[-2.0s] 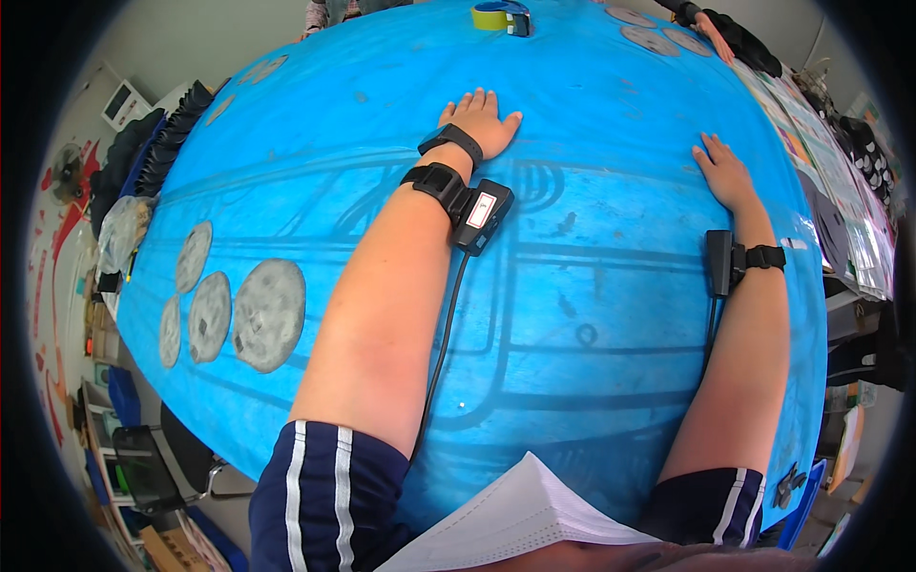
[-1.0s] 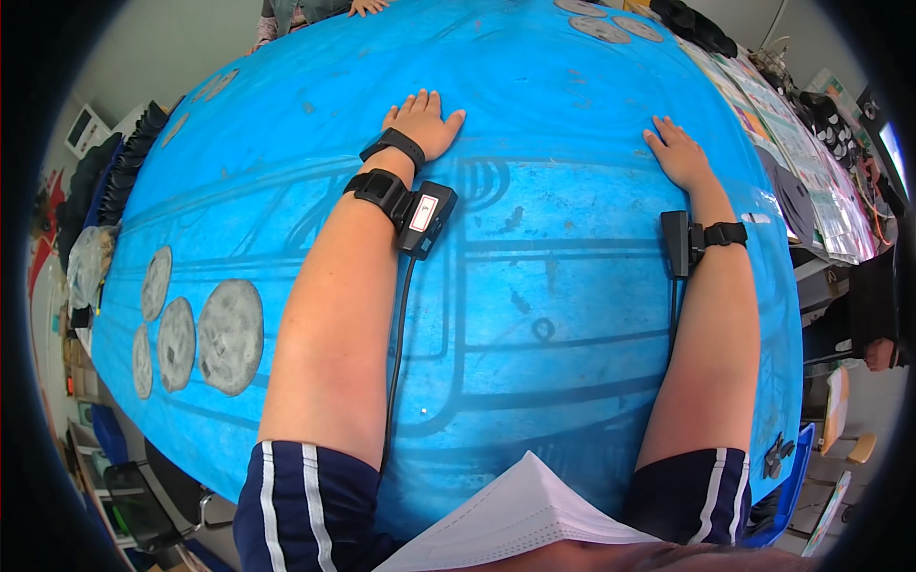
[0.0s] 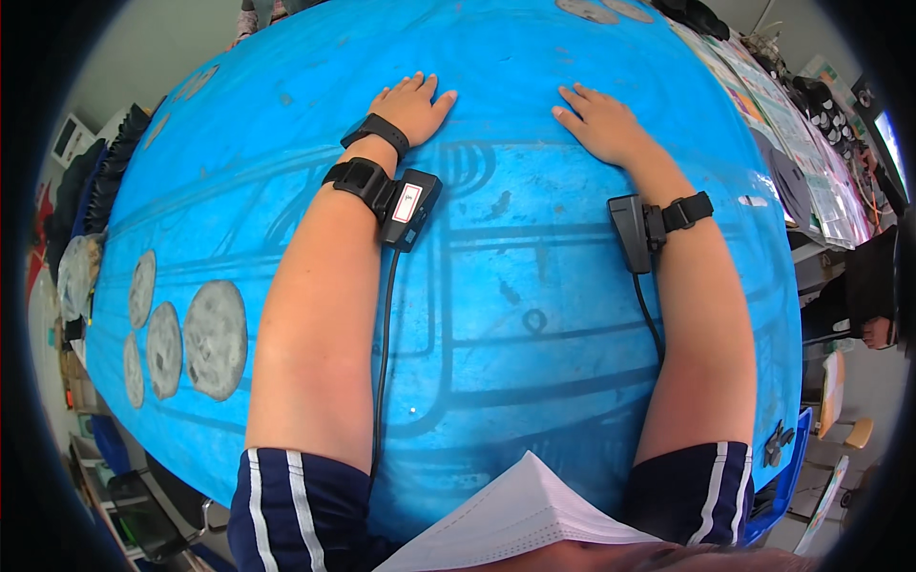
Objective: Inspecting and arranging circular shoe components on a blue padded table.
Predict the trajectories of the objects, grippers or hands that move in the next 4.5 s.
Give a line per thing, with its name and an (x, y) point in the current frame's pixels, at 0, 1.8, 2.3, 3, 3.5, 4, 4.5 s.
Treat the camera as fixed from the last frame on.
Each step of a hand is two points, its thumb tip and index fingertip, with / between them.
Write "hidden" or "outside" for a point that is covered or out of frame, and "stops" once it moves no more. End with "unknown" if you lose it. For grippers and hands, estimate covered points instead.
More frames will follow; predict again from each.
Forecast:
right hand: (556, 112)/(564, 88) (801, 512)/(813, 493) outside (632, 505)/(669, 446) (561, 330)/(579, 320) (579, 331)/(580, 314) (572, 335)/(576, 315)

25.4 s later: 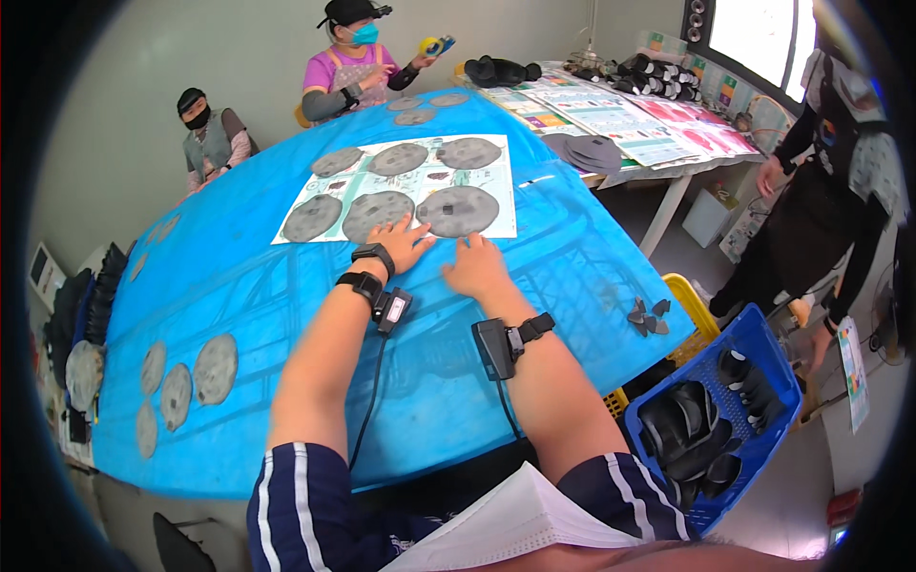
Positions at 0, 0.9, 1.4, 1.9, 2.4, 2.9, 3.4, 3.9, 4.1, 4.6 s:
printed paper sheet: (401, 186) (377, 188) (343, 191) (288, 202) (301, 205) stops
gray round fabric pad with dark square: (378, 216) (299, 354) (303, 352) (300, 351) (279, 341) (279, 333) (277, 338) (279, 336) (283, 336) (288, 335)
gray round fabric pad with dark square: (458, 212) (288, 372) (309, 362) (313, 372) (328, 339) (390, 307) (402, 300) (409, 298) stops
left hand: (432, 243)/(426, 226) (385, 426)/(383, 387) (395, 430)/(392, 388) (389, 421)/(387, 385) (364, 399)/(362, 363) (309, 354)/(308, 343) (306, 355)/(299, 344) (295, 352)/(295, 348) (293, 352)/(293, 348) (276, 340)/(274, 332)
right hand: (447, 266)/(463, 242) (486, 210)/(506, 195) (405, 215)/(396, 204) (315, 240)/(306, 229) (382, 321)/(378, 306) (416, 285)/(420, 282) (426, 277)/(422, 268) (431, 271)/(428, 263) (433, 271)/(431, 265) (439, 266)/(438, 261)

